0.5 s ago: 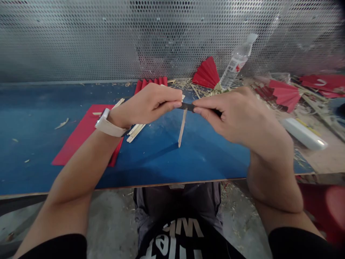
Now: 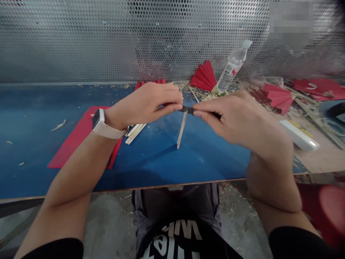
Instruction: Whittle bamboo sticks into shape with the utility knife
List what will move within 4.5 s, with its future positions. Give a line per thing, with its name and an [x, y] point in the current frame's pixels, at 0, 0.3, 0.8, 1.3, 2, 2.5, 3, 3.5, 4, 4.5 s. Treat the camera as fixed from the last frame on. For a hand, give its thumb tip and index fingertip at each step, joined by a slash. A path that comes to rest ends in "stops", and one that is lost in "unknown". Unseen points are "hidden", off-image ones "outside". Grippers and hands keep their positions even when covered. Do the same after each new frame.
black utility knife: [190, 111] [191, 111] [190, 112] [192, 113] [187, 115] [189, 117] [188, 119] [186, 121] [186, 123] [184, 126]
left hand: [184, 107]/[173, 113] [188, 107]/[174, 114] [187, 108]/[172, 115] [188, 109]/[173, 115] [184, 111]/[169, 118] [183, 113]/[170, 120] [181, 116]/[171, 122] [181, 119]/[171, 124] [181, 122]/[176, 127] [179, 125]/[177, 128]

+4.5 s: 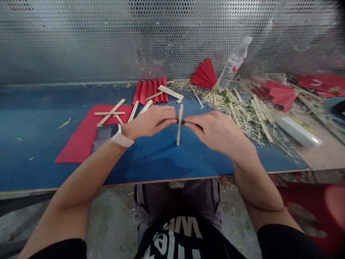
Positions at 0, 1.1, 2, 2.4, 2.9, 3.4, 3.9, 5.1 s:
black utility knife: [183, 122] [183, 128] [182, 131] [182, 132] stops
left hand: [178, 121]/[177, 124] [178, 128]/[176, 130] [177, 131]/[176, 134] [178, 133]/[176, 135] [176, 135]/[175, 136] [177, 136]/[175, 138] [175, 137]/[176, 139] [186, 117]/[181, 110]
right hand: [187, 123]/[183, 125] [188, 129]/[184, 131] [185, 132]/[183, 135] [185, 134]/[183, 136] [184, 135]/[182, 137] [184, 136]/[182, 138] [183, 138]/[181, 139] [184, 137]/[182, 136]

